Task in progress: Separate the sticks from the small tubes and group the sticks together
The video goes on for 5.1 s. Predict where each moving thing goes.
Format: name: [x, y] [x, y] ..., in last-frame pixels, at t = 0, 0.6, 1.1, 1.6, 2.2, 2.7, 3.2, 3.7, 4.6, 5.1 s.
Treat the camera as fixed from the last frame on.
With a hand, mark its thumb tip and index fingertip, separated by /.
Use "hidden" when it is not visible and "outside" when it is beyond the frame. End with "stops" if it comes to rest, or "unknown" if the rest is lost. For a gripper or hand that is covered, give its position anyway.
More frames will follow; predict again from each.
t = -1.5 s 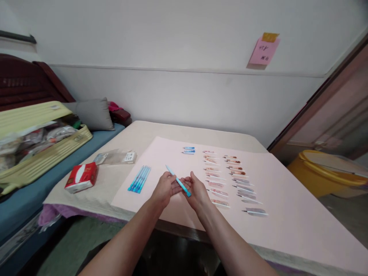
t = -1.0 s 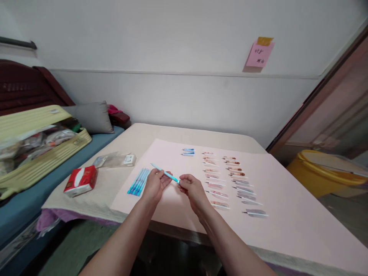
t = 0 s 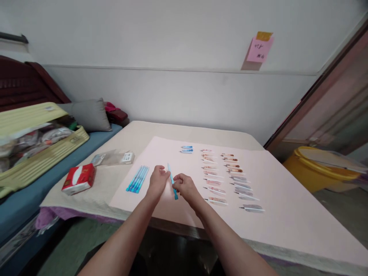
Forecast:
turquoise pen: [173, 182] [149, 184] [145, 181] stops
left hand: [170, 171]/[166, 168] [193, 190]/[196, 187] [192, 188]/[194, 185] [191, 188]/[193, 183] [192, 188]/[193, 184] [191, 188]/[193, 184] [192, 189]/[194, 185] [191, 202]/[193, 199] [194, 210]/[196, 201] [187, 203]/[189, 193]
right hand: [175, 186]/[174, 181] [150, 187]/[150, 181] [147, 186]/[147, 180] [146, 187]/[145, 180] [144, 194]/[143, 187] stops

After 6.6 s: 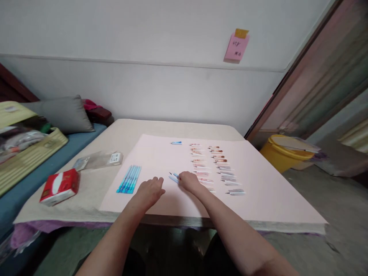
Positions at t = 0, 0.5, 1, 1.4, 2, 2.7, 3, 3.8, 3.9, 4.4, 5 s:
light blue pen barrel: [174, 179] [174, 179] [165, 181] [163, 178] [153, 171] [150, 169] stops
thin pen refill: [174, 176] [169, 176] [163, 176] [160, 175] [164, 171] [165, 173] stops
left hand: [163, 190]/[161, 186] [173, 184]/[172, 183] [168, 178]/[165, 180] [161, 174]/[161, 173] [152, 170]/[151, 168] [148, 167]/[147, 167] [151, 166]/[150, 167] stops
right hand: [182, 179]/[181, 179] [176, 184]/[175, 182] [168, 184]/[168, 180] [169, 181]/[168, 179] [175, 174]/[172, 176] [176, 176]/[173, 178] [171, 176]/[168, 175] [169, 176]/[168, 179] stops

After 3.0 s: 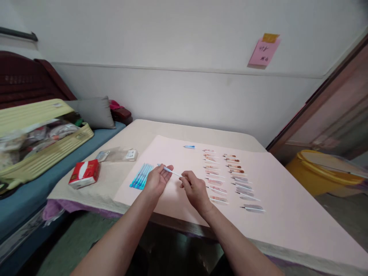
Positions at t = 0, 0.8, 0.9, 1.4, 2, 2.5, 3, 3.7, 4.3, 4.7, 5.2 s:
blue pen cap: hidden hidden hidden hidden hidden hidden hidden [187, 177] [183, 177] [178, 176] [179, 176]
right hand: [184, 178]/[181, 177] [182, 177]/[180, 180] [182, 177]/[181, 180] [183, 177]/[182, 178] [182, 176]/[181, 180] [185, 176]/[183, 178] [182, 176]/[181, 179] [190, 172]/[188, 173] [190, 180]/[188, 180] [183, 180]/[183, 181] [184, 179]/[185, 180]

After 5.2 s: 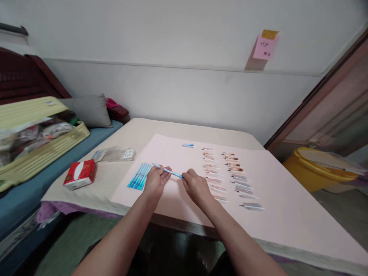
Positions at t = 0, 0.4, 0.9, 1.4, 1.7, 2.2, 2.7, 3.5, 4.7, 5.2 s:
light blue pen barrel: [162, 168] [164, 169] [164, 169] [166, 168] [167, 168] [167, 170] [165, 171] [166, 171] [170, 180] [165, 172]
blue pen cap: [178, 176] [176, 175] [177, 176] [178, 175] [178, 175] [175, 176] [173, 177] [173, 178] [174, 194] hidden
left hand: [164, 166]/[162, 167] [166, 166]/[165, 168] [167, 167]/[166, 168] [169, 165]/[167, 167] [169, 165]/[168, 167] [166, 165]/[164, 165] [164, 163]/[162, 164] [165, 164]/[161, 163] [170, 169]/[165, 165] [179, 174]/[178, 168]
right hand: [183, 178]/[184, 180] [183, 179]/[182, 180] [183, 179]/[182, 181] [182, 178]/[181, 181] [183, 177]/[181, 183] [181, 179]/[180, 187] [180, 180]/[180, 187] [178, 180]/[178, 187] [174, 179]/[175, 180] [169, 183]/[168, 180]

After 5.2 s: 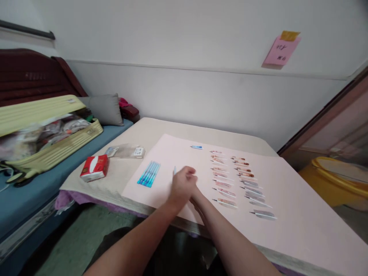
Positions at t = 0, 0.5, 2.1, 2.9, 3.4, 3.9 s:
light blue pen barrel: [175, 171] hidden [158, 175] stops
bunch of blue pen parts: [197, 147] [197, 147] [197, 147] [197, 147] [195, 146] [192, 158]
left hand: [189, 174]/[189, 168] [209, 186]/[214, 185] [205, 187]/[210, 188] [201, 181]/[203, 184] [199, 178]/[202, 179] [203, 182]/[205, 184]

